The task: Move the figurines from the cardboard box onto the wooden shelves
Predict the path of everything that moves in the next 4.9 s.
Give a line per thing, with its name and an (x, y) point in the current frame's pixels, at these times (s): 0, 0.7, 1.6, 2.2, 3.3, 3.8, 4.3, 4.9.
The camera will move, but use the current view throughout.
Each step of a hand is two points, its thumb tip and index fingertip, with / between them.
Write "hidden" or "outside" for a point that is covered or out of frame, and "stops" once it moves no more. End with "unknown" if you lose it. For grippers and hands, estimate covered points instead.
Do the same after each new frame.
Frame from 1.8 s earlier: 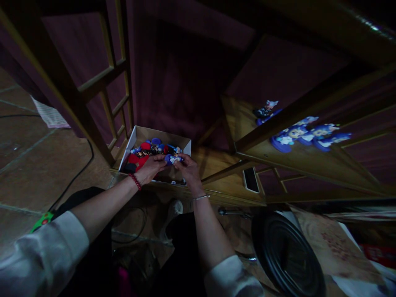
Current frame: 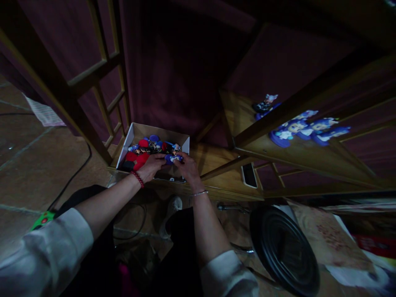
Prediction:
left hand: (170, 161)/(171, 158) (170, 160)/(169, 156) (170, 155)/(167, 153) (169, 155)/(167, 154) (167, 157)/(168, 157) (169, 160)/(170, 160) (169, 161)/(170, 161) (169, 169)/(174, 163)

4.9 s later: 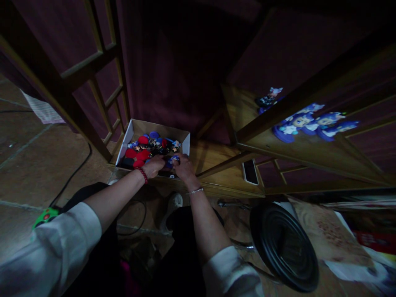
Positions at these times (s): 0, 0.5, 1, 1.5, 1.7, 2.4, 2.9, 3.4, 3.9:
left hand: (169, 166)/(174, 160) (166, 166)/(169, 163) (163, 164)/(166, 165) (163, 163)/(168, 164) (163, 163)/(167, 165) (164, 164)/(169, 163) stops

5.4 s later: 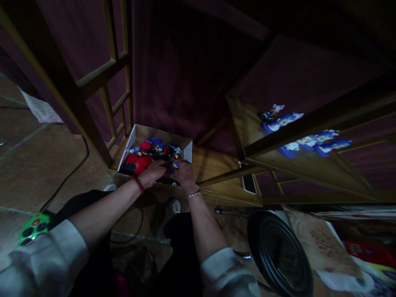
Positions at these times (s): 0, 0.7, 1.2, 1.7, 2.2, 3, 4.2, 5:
white and purple figurine on round base: (174, 166) (174, 164) (173, 164) (170, 165) (170, 163) (175, 168) (189, 179) (206, 195)
right hand: (174, 168)/(174, 164) (173, 165)/(174, 162) (172, 165)/(173, 162) (172, 165)/(169, 163) (171, 164)/(170, 162) (176, 168)/(177, 158) (189, 184)/(190, 169) (203, 196)/(204, 180)

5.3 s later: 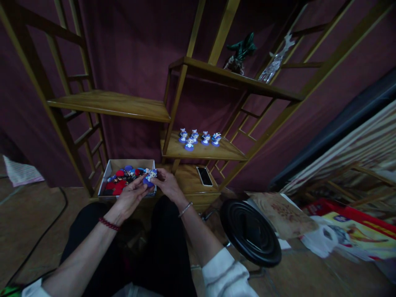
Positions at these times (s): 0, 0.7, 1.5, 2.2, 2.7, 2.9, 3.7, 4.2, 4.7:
white and purple figurine on round base: (150, 177) (146, 177) (151, 181) (159, 179) (180, 171) (191, 167) (207, 149) (207, 144) (203, 143)
left hand: (149, 185)/(149, 174) (145, 185)/(145, 175) (150, 189)/(150, 182) (157, 185)/(156, 175) (180, 178)/(178, 172) (189, 175)/(187, 169) (202, 159)/(204, 153) (188, 153)/(193, 148) (190, 150)/(190, 142)
right hand: (151, 179)/(152, 173) (148, 180)/(147, 172) (151, 185)/(149, 177) (159, 181)/(159, 169) (179, 174)/(177, 165) (189, 170)/(188, 161) (206, 149)/(206, 142) (205, 145)/(205, 139) (202, 145)/(200, 138)

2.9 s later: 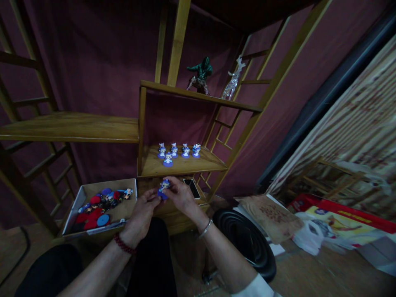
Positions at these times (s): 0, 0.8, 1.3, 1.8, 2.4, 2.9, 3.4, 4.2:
white and purple figurine on round base: (164, 188) (181, 165) (183, 158) (180, 157) stops
left hand: (163, 196)/(161, 190) (176, 177)/(178, 169) (163, 171)/(168, 165) (166, 167)/(166, 158) (170, 165)/(168, 159) (168, 165)/(165, 155) stops
right hand: (164, 190)/(162, 180) (181, 165)/(180, 157) (182, 159)/(182, 152) (180, 159)/(177, 152) (181, 160)/(178, 151) (178, 160)/(177, 151) stops

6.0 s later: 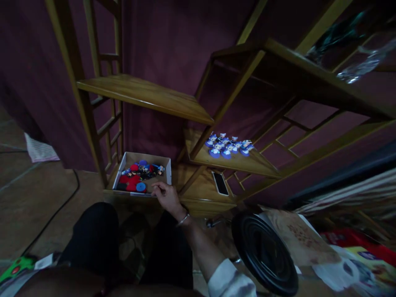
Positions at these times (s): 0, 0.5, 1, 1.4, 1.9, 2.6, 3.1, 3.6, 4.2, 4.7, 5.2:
round blue figurine base: (141, 187) (141, 187) (141, 187) (141, 186) (145, 183) (148, 184) (152, 184) (153, 181) (156, 181) hidden hidden
small dark-clothed figurine: (158, 169) (158, 169) (158, 169) (158, 169) (158, 169) (158, 169) (158, 169) (159, 168) (152, 169) stops
right hand: (156, 186)/(151, 186) (147, 186)/(144, 182) (146, 188)/(145, 183) (143, 188)/(144, 184) (147, 183)/(147, 181) (151, 183)/(148, 180) (158, 179)/(155, 177) (162, 170)/(160, 165) (152, 167)/(150, 163) (148, 168)/(147, 165) (152, 166)/(151, 165)

